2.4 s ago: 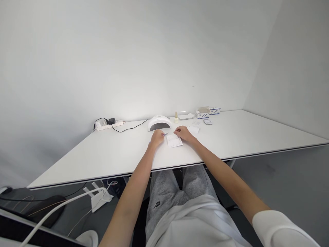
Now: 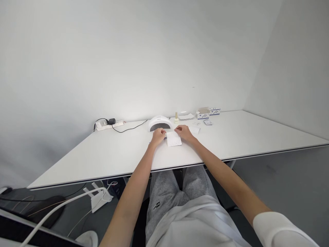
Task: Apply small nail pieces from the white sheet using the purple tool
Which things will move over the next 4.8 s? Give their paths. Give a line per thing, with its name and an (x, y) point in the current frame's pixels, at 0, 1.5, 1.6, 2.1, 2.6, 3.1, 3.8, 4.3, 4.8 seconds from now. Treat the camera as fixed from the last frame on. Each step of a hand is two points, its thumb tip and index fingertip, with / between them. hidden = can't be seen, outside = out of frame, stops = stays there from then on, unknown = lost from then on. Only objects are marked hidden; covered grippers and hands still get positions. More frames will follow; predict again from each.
left hand: (164, 134)/(166, 134) (165, 134)/(166, 136) (165, 134)/(166, 136) (165, 134)/(166, 135) (165, 132)/(166, 134) (165, 132)/(165, 134) (164, 135)/(166, 134) (164, 135)/(167, 127) (163, 133)/(165, 130)

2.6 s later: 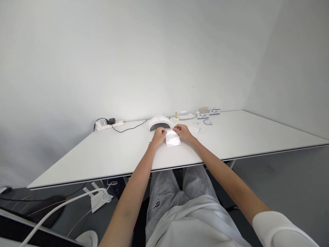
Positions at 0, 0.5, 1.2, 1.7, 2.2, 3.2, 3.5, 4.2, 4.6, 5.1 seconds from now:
white nail sticker sheet: (173, 138) (171, 138) (171, 136) (171, 135) (170, 133) (170, 130) (170, 129) (170, 132) (171, 130) (168, 128)
left hand: (165, 132)/(166, 134) (165, 132)/(165, 134) (164, 135)/(166, 134) (164, 135)/(166, 127) (163, 133)/(165, 130) (169, 133)/(168, 130) (168, 130)/(169, 131) (170, 131)/(169, 133) (169, 131)/(169, 131) (167, 131)/(165, 126)
right hand: (174, 129)/(174, 131) (174, 133)/(174, 133) (176, 133)/(174, 132) (175, 129)/(175, 129) (174, 133)/(175, 132) (171, 134)/(173, 133) (171, 130)/(174, 133) (170, 133)/(174, 134) (172, 128)/(175, 132) (175, 129)/(175, 123)

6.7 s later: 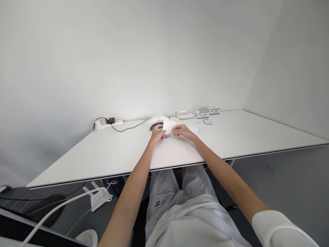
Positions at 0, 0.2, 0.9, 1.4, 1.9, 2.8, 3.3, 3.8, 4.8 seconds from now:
white nail sticker sheet: (169, 127) (169, 127) (171, 129) (171, 130) (170, 137) (170, 131) (171, 131) stops
left hand: (167, 131)/(165, 127) (167, 131)/(165, 127) (168, 133)/(166, 132) (167, 130)/(166, 131) (167, 133)/(166, 132) stops

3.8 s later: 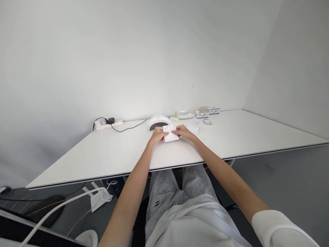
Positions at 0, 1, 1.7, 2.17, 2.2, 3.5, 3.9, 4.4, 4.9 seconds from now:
left hand: (170, 133)/(169, 133) (170, 132)/(168, 133) (170, 133)/(168, 133) (169, 133)/(168, 134) (169, 133)/(168, 134) (167, 128)/(166, 130) stops

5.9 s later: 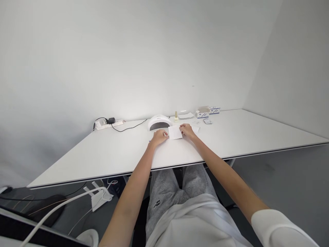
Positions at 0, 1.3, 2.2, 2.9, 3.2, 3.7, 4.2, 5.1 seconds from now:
right hand: (180, 130)/(179, 128) (177, 132)/(177, 128) (176, 131)/(175, 129) (176, 133)/(176, 130) (176, 132)/(176, 130) (177, 132)/(177, 130) (174, 134)/(174, 131) (172, 135)/(172, 133)

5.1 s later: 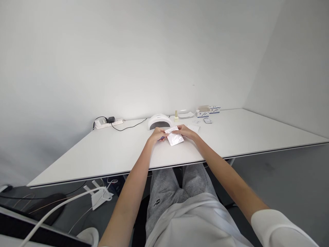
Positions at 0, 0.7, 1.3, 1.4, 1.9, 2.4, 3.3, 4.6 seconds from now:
right hand: (172, 134)/(172, 132) (173, 133)/(176, 132) (173, 128)/(176, 131) (173, 128)/(176, 131) (172, 127)/(174, 132) (172, 127)/(173, 132) (171, 134)/(173, 133) (173, 132)/(174, 132)

